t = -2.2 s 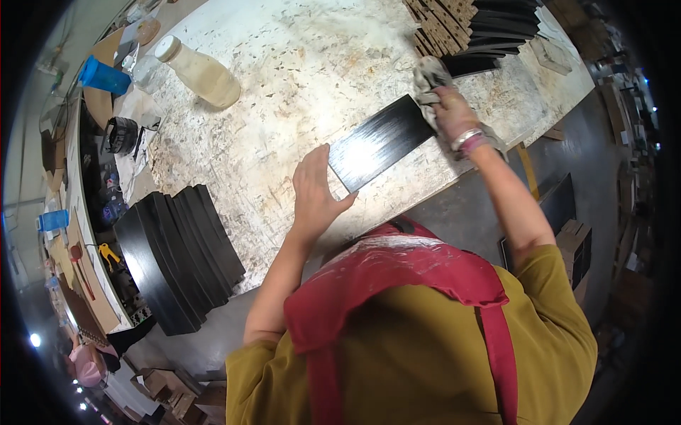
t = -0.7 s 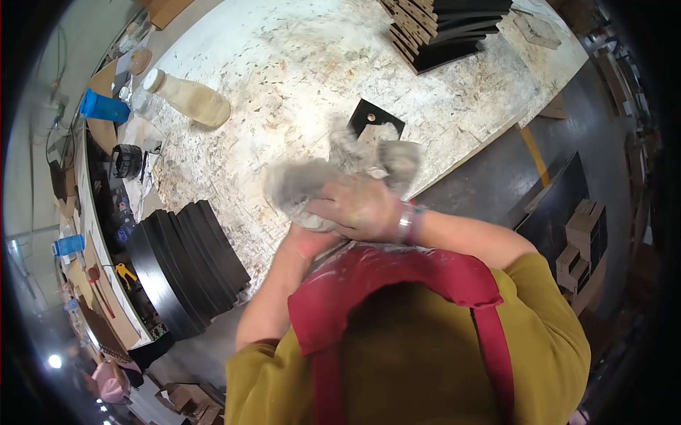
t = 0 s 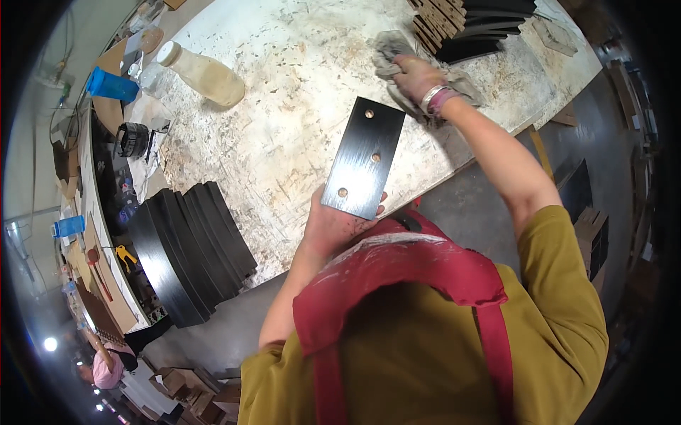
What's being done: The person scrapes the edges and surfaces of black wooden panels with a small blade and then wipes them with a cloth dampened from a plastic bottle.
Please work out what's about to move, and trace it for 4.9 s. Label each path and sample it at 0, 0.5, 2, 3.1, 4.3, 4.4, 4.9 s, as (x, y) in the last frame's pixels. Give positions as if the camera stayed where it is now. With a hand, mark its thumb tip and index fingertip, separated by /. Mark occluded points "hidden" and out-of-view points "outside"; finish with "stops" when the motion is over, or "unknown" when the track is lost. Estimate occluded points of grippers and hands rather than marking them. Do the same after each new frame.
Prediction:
grey wiping cloth: (415, 72) (377, 94) (425, 82) (446, 116) (398, 80) (362, 115) (346, 124)
black wooden panel: (364, 157) (353, 165) (156, 251) (157, 268) stops
black wooden panel: hidden hidden outside outside (365, 149) stops
left hand: (335, 185)/(372, 178) (324, 185)/(360, 178) (194, 294)/(160, 288) (399, 31)/outside (352, 198)/(305, 166) (353, 204)/(306, 173) (356, 199)/(307, 169)
right hand: (387, 82)/(385, 76) (362, 113)/(352, 102) (422, 96)/(417, 79) (451, 130)/(445, 113) (376, 92)/(374, 88) (354, 143)/(348, 141) (346, 143)/(334, 135)

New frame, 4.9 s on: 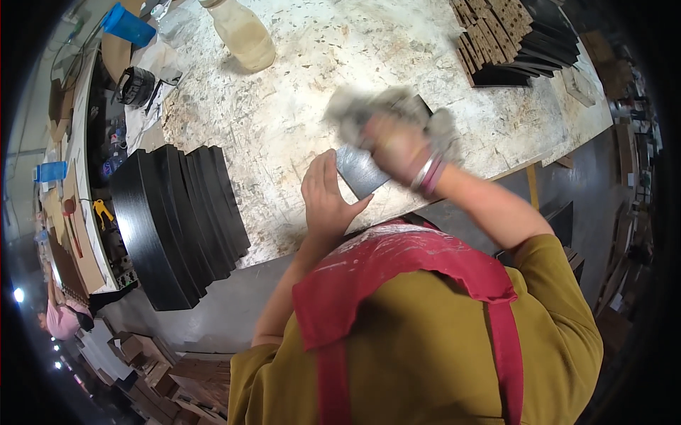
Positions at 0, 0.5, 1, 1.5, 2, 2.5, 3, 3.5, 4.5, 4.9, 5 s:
grey wiping cloth: (383, 117) (401, 102) (387, 140) (455, 118) (472, 124) (467, 114) (380, 149) (405, 100) (371, 82) (375, 80) (358, 95)
black wooden panel: (383, 149) (385, 148) (393, 148) (385, 144) (389, 146) (388, 143) (374, 148) (367, 152) (366, 137) (342, 138) (345, 147)
left hand: (369, 194)/(330, 152) (367, 193)/(327, 149) (364, 194)/(327, 149) (364, 193)/(332, 148) (364, 194)/(332, 149) (365, 190)/(349, 143) (330, 172)/(374, 178) (325, 175)/(372, 181) (334, 188)/(358, 185) (352, 188)/(320, 154) (348, 185)/(324, 154)
right hand: (378, 136)/(368, 125) (368, 134)/(362, 127) (361, 156)/(350, 151) (448, 135)/(444, 129) (454, 134)/(451, 126) (472, 124)/(473, 111) (369, 158)/(354, 145) (400, 112)/(398, 104) (362, 81)/(353, 71) (366, 89)/(360, 74) (345, 112)/(337, 105)

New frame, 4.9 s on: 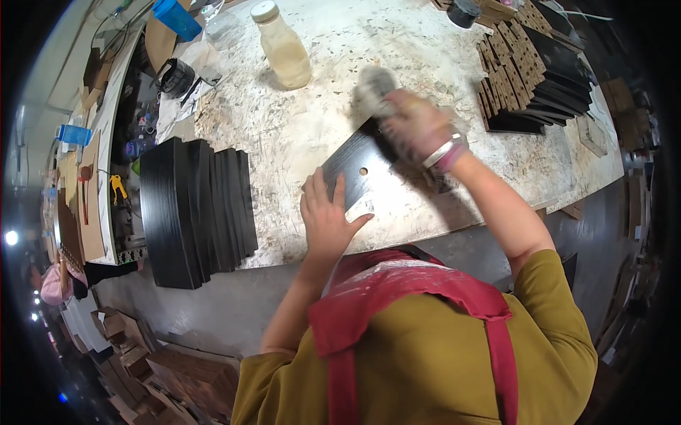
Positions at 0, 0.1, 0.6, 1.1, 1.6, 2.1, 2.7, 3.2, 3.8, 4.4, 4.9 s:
grey wiping cloth: (396, 115) (380, 126) (405, 99) (420, 108) (433, 124) (414, 124) (437, 99) (423, 102) (455, 170) (491, 174) (528, 206)
black wooden panel: (360, 165) (361, 170) (361, 160) (362, 161) (371, 166) (374, 167) (377, 198) (379, 221) (284, 172) (354, 183) (354, 183)
black wooden panel: (557, 55) (557, 55) (557, 55) (557, 55) (557, 55) (557, 55) (557, 55) (557, 55) (557, 55) (558, 60) (559, 95)
left hand: (361, 211)/(337, 176) (358, 208)/(341, 176) (359, 208)/(345, 178) (358, 205)/(343, 175) (359, 130)/(355, 129) (371, 127)/(353, 119) (418, 156)/(416, 138) (407, 170)/(393, 147) (302, 178)/(279, 158) (527, 79)/(513, 14) (528, 123)/(496, 31)
right hand: (387, 122)/(384, 107) (365, 141)/(359, 133) (393, 116)/(388, 107) (401, 116)/(399, 99) (400, 141)/(404, 127) (405, 138)/(405, 120) (424, 83)/(413, 83) (420, 85)/(412, 79) (459, 191)/(457, 175) (477, 201)/(479, 180) (549, 198)/(537, 184)

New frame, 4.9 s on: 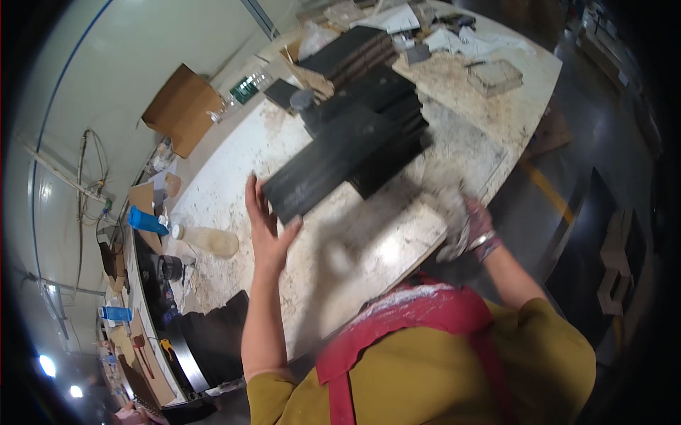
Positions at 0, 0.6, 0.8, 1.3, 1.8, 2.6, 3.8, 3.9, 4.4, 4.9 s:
grey wiping cloth: (452, 221) (376, 236) (406, 204) (372, 239) (461, 213) (346, 267) (372, 225) (373, 224) (373, 224) (334, 247)
black wooden panel: (325, 161) (365, 256) (371, 250) (377, 254) (377, 252) (362, 270) (336, 274) stops
left hand: (306, 220)/(254, 175) (358, 295)/(326, 261) (357, 291)/(326, 259) (360, 295)/(334, 262) (362, 290)/(355, 258) (328, 283)/(356, 283) (327, 257)/(325, 257) (326, 258)/(324, 257) (327, 258)/(324, 258) (337, 304)/(307, 276)
right hand: (467, 197)/(451, 192) (372, 247)/(375, 238) (392, 221)/(389, 210) (372, 258)/(369, 248) (461, 197)/(474, 184) (339, 271)/(336, 263) (364, 242)/(361, 226) (364, 243)/(360, 226) (363, 242)/(360, 227) (329, 259)/(327, 256)

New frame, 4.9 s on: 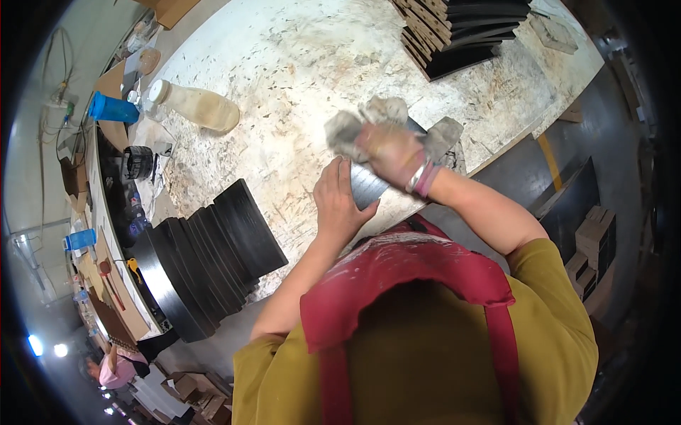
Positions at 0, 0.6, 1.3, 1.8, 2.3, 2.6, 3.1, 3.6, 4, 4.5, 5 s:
grey wiping cloth: (383, 127) (434, 162) (416, 154) (363, 145) (452, 156) (428, 127) (368, 145) (401, 112) (446, 112) (465, 121) (346, 182)
plastic bottle with white cap: (199, 106) (204, 89) (326, 103) (274, 107) (206, 94) stops
black wooden panel: (383, 165) (374, 159) (374, 159) (374, 159) (374, 159) (371, 161) (378, 155) (374, 162) (379, 156) (382, 158) (361, 165)
left hand: (372, 203)/(344, 160) (214, 81)/(183, 89) (332, 114)/(362, 88) (270, 114)/(260, 83) (208, 107)/(177, 102) (356, 219)/(316, 176) (367, 206)/(328, 170) (368, 208)/(325, 172) (366, 209)/(325, 172) (365, 208)/(344, 165) (319, 184)/(347, 175)
right hand: (374, 141)/(371, 137) (464, 135)/(441, 128) (442, 122)/(418, 117) (379, 109)/(357, 111) (484, 140)/(456, 128) (430, 123)/(422, 110) (359, 154)/(355, 149) (374, 134)/(368, 129) (435, 122)/(430, 113) (466, 117)/(467, 99) (349, 191)/(342, 181)

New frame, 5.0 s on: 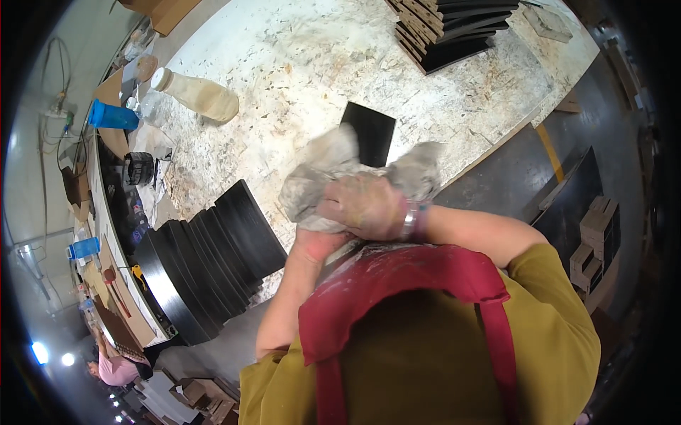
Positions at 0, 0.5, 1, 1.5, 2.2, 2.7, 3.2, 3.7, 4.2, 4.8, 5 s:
grey wiping cloth: (346, 178) (355, 140) (362, 140) (391, 115) (268, 206) (430, 159) (531, 85) (527, 120) (410, 140) (421, 127) (427, 111)
black wooden panel: (360, 161) (342, 195) (346, 195) (250, 239) (254, 241) (245, 233) (253, 223) stops
black wooden panel: hidden hidden hidden hidden hidden outside outside (473, 20) (421, 131) (426, 136) (417, 142)
left hand: (319, 182)/(347, 172) (315, 203)/(352, 188) (325, 222)/(344, 213) (253, 274)/(272, 256) (303, 273)/(261, 265) (290, 268)/(258, 249) (436, 14)/outside (447, 73)/outside (395, 185)/(369, 136) stops
right hand: (349, 188)/(341, 178) (348, 153)/(335, 139) (344, 151)/(333, 136) (388, 111)/(381, 95) (272, 233)/(255, 235) (435, 160)/(426, 145) (543, 66)/(522, 41) (537, 88)/(526, 72) (406, 155)/(403, 145) (397, 153)/(395, 145) (411, 132)/(405, 126)

